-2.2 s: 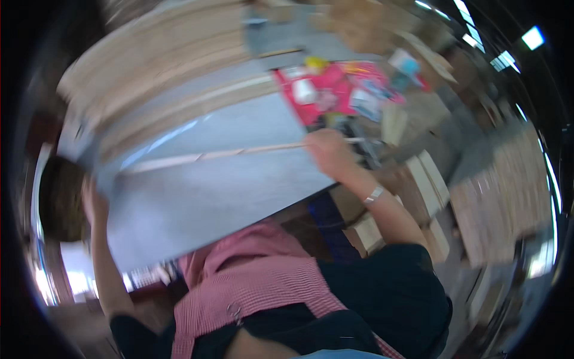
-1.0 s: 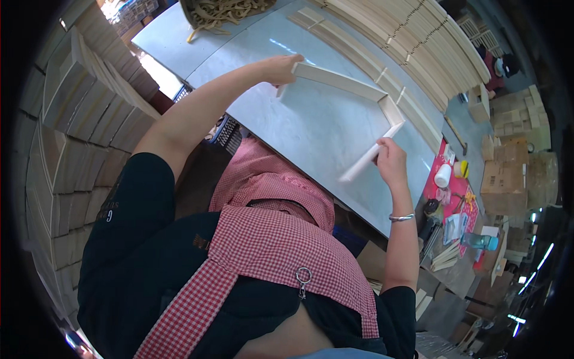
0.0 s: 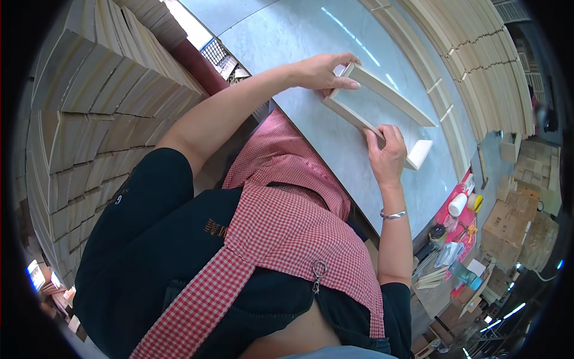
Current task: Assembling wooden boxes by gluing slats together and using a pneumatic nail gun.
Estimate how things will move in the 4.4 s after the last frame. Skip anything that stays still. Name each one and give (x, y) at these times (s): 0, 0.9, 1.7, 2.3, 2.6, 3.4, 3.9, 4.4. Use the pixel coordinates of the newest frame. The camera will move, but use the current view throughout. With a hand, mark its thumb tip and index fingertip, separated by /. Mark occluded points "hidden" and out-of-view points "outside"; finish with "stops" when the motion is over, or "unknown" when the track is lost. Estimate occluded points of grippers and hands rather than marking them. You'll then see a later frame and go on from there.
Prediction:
folding wooden box frame: (380, 114) (380, 116) (371, 106) (382, 150) (389, 153) (384, 151) (401, 126) (401, 126)
tan rubber band: hidden hidden hidden hidden hidden outside (433, 192) (387, 175)
left hand: (355, 93)/(355, 66) (318, 104)/(355, 70) (311, 104)/(341, 61) (333, 131)/(364, 95) (344, 132)/(381, 98) (300, 3)/(300, 4) (421, 195)/(417, 188) (365, 153)/(356, 132)
right hand: (368, 133)/(377, 132) (403, 169)/(433, 151) (405, 152)/(423, 119) (396, 210)/(428, 183) (396, 210)/(427, 186) (400, 208)/(427, 184) (396, 189)/(418, 174) (383, 225)/(392, 224)

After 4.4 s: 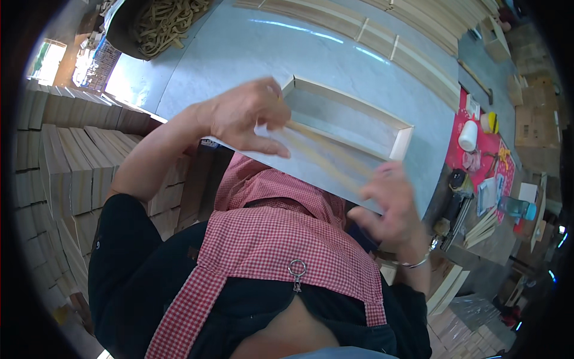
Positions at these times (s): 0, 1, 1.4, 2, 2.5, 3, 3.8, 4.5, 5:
folding wooden box frame: (346, 119) (343, 125) (341, 123) (343, 126) (329, 113) (331, 118) (334, 110) (327, 110) (327, 107)
tan rubber band: (323, 156) (337, 143) (335, 144) (347, 112) (325, 132) (325, 138) (328, 129) (319, 132) (317, 127)
left hand: (287, 147)/(267, 133) (272, 126)/(273, 113) (270, 114)/(279, 107) (269, 86)/(277, 92) (265, 84)/(270, 76) (264, 120)/(270, 74) (266, 124)/(276, 74) (256, 119)/(258, 66) (209, 109)/(213, 112)
right hand: (348, 210)/(363, 205) (393, 171)/(406, 182) (399, 165)/(401, 164) (425, 138)/(423, 133) (399, 129)/(398, 129) (386, 171)/(403, 121) (389, 155)/(404, 107) (382, 159)/(397, 117) (462, 128)/(472, 139)

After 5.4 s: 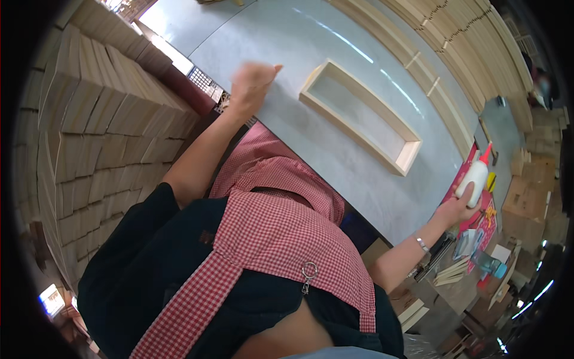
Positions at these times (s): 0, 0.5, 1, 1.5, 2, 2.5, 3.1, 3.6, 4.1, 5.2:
white glue bottle with red nozzle: (473, 181) (358, 130) (350, 122) (361, 99) (374, 100) (405, 133) (432, 175) (436, 190) (421, 217) (384, 174)
left hand: (271, 70)/(267, 79) (292, 84)/(291, 82) (307, 85)/(307, 87) (308, 88)/(307, 90) (306, 88)/(303, 88) (303, 87)/(302, 87) stops
right hand: (473, 184)/(476, 186) (361, 142)/(385, 130) (352, 131)/(378, 118) (359, 104)/(385, 98) (371, 101)/(396, 99) (402, 133)/(423, 135) (429, 174)/(447, 178) (433, 188)/(448, 194) (419, 219)/(436, 220) (376, 175)/(404, 172)

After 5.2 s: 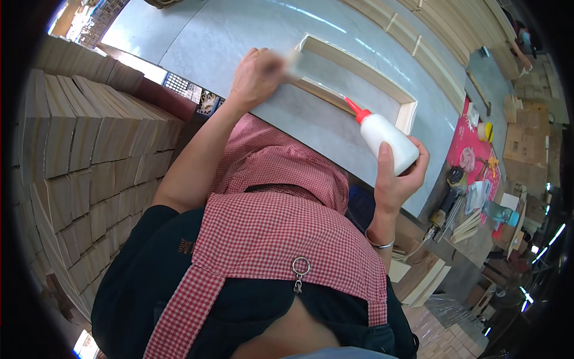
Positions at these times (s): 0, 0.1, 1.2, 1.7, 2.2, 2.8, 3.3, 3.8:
white glue bottle with red nozzle: (387, 142) (394, 148) (434, 158) (477, 132) (469, 137) stops
thin rectangular wooden panel: hidden hidden hidden hidden hidden hidden (391, 267) (434, 138)
left hand: (281, 68)/(282, 65) (279, 68)/(282, 65) (274, 68)/(274, 66) (261, 72)/(262, 70) (254, 71)/(253, 68) (251, 52)/(251, 47) (262, 58)/(262, 52) (292, 62)/(306, 49)
right hand: (380, 145)/(407, 137) (388, 151)/(414, 145) (432, 161)/(444, 165) (472, 132)/(479, 144) (462, 151)/(463, 155) (430, 259)/(430, 268) (390, 255)/(385, 270) (400, 181)/(447, 157)

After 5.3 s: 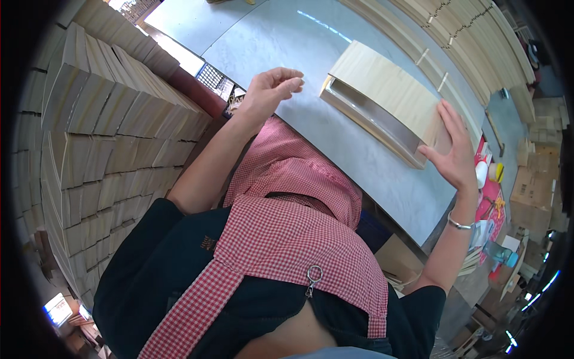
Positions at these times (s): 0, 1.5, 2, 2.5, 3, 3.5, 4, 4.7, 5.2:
thin rectangular wooden panel: (390, 94) (374, 104) (376, 105) (382, 111) (388, 114) (391, 116) (384, 111) (375, 111) (375, 111)
left hand: (299, 79)/(300, 75) (322, 92)/(322, 83) (321, 94)/(320, 83) (313, 88)/(311, 77) (309, 87)/(306, 79) (314, 91)/(305, 71) (394, 152)/(403, 130) (403, 152)/(405, 132) (409, 152)/(415, 131)
right hand: (423, 149)/(439, 105) (408, 154)/(418, 116) (401, 153)/(416, 115) (422, 177)/(425, 174) (416, 169)/(418, 171) (414, 171)/(418, 172) (414, 170)/(416, 171) (443, 231)/(455, 232) (453, 235)/(455, 238)

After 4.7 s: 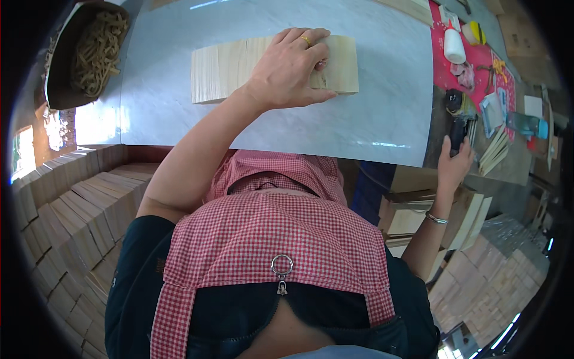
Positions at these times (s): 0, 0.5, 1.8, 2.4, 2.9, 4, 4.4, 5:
folding wooden box frame: (272, 83) (272, 83) (285, 80) (305, 80) (293, 85) (293, 70) (281, 74) (227, 67)
thin rectangular wooden panel: (272, 67) (272, 67) (282, 64) (298, 60) (284, 65) (288, 55) (277, 61) (233, 50)
yellow pneumatic nail gun: (458, 119) (473, 121) (420, 120) (390, 103) (383, 93) (305, 92) (294, 96) (356, 121)
left hand: (328, 87)/(313, 66) (335, 82)/(328, 54) (284, 79)/(278, 43) (247, 92)/(243, 62) (253, 96)/(244, 62) (255, 99)/(239, 61) (250, 107)/(232, 57) (196, 58)/(181, 46)
right hand: (446, 135)/(461, 130) (461, 132)/(466, 134) (396, 144)/(406, 148) (369, 132)/(383, 132) (366, 132)/(381, 124) (288, 137)/(312, 120) (284, 139)/(300, 111) (337, 150)/(356, 129)

